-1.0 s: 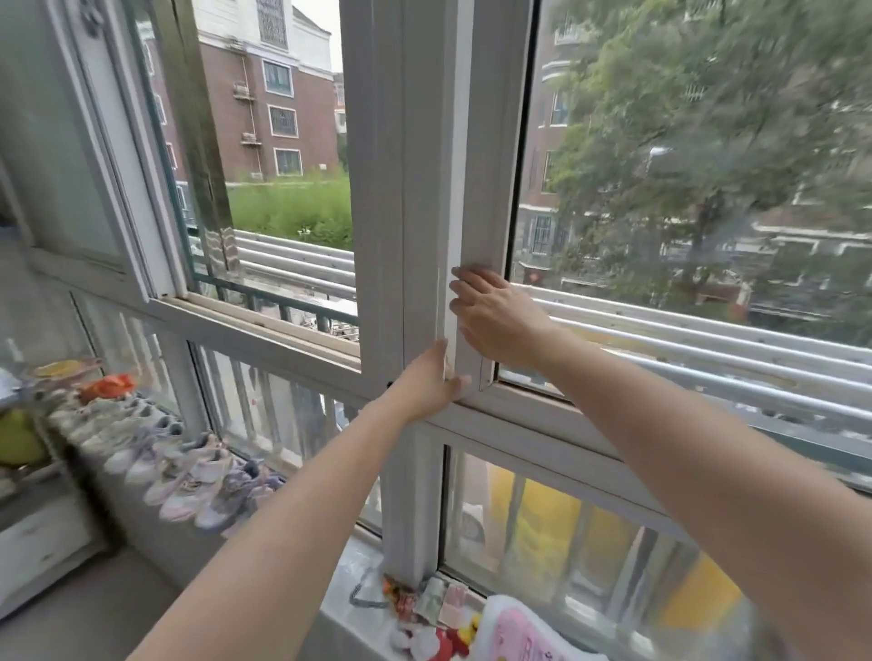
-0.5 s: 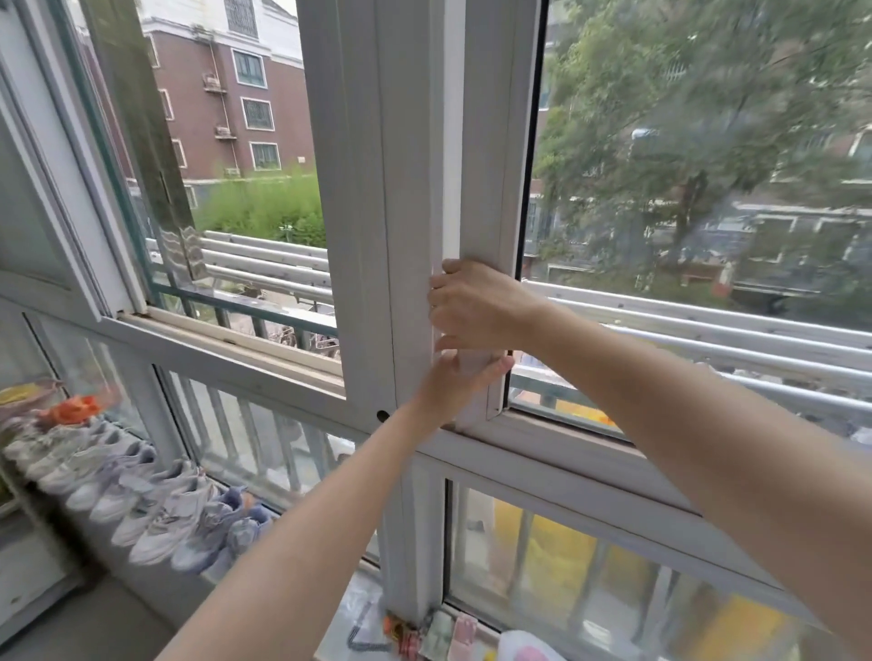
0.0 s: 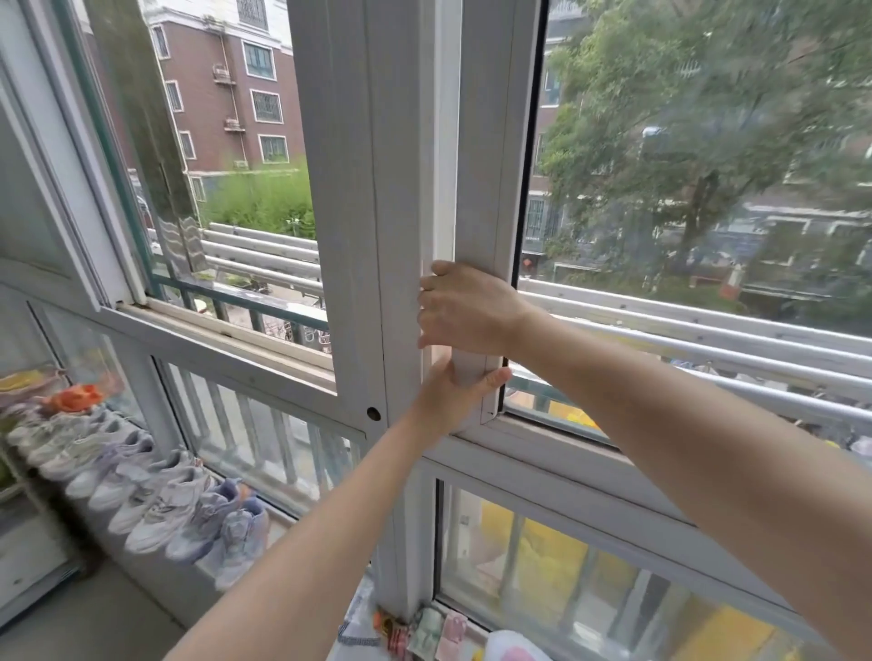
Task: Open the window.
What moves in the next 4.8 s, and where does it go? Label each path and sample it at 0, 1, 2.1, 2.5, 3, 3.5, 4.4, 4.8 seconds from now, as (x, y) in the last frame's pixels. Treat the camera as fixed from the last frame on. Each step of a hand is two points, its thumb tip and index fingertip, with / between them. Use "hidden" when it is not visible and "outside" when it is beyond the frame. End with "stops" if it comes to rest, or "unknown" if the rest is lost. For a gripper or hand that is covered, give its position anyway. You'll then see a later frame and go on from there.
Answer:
large white-framed sliding window sash: (681, 238) (741, 250) outside outside outside outside hidden hidden
left hand: (504, 366)/(490, 360) (543, 379)/(525, 380) outside outside outside outside outside unknown
right hand: (435, 355)/(457, 335) (471, 306)/(486, 331) outside outside outside outside outside unknown

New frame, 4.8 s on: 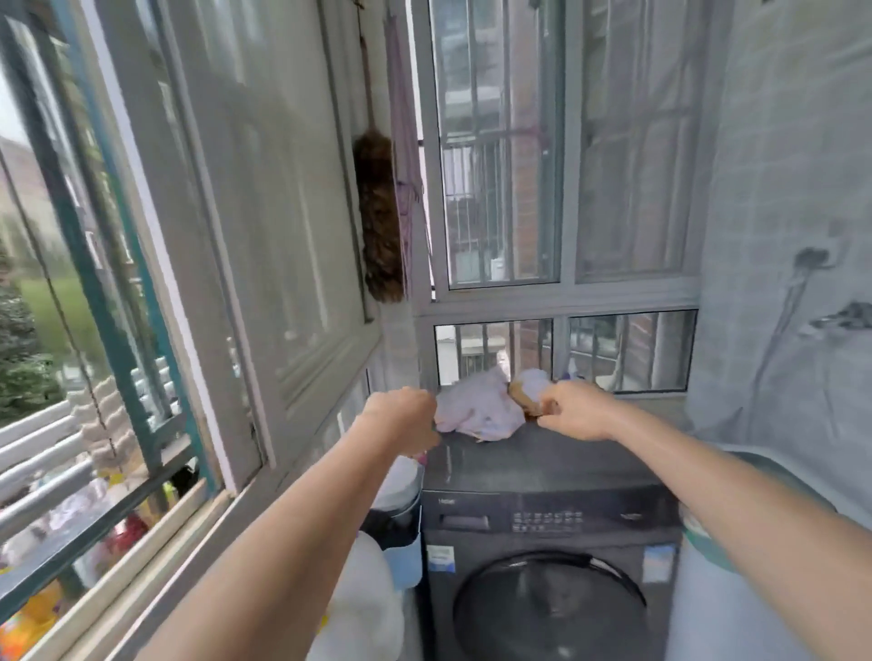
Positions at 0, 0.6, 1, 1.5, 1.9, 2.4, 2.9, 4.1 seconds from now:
narrow white-framed sliding window sash: (493, 147) (493, 147) (493, 147) (493, 147) (493, 147) (485, 243) (485, 248) (557, 237)
left hand: (434, 428)/(427, 413) (511, 345)/(503, 341) (495, 302)/(488, 298) (478, 303)/(473, 297) (458, 307)/(451, 291) (440, 298)/(434, 283) (432, 302)/(433, 286) (539, 297)/(527, 285)
right hand: (544, 419)/(562, 427) (584, 339)/(583, 341) (543, 297)/(544, 301) (515, 284)/(512, 282) (481, 285)/(471, 276) (437, 285)/(441, 280) (435, 286)/(440, 280) (525, 267)/(530, 272)

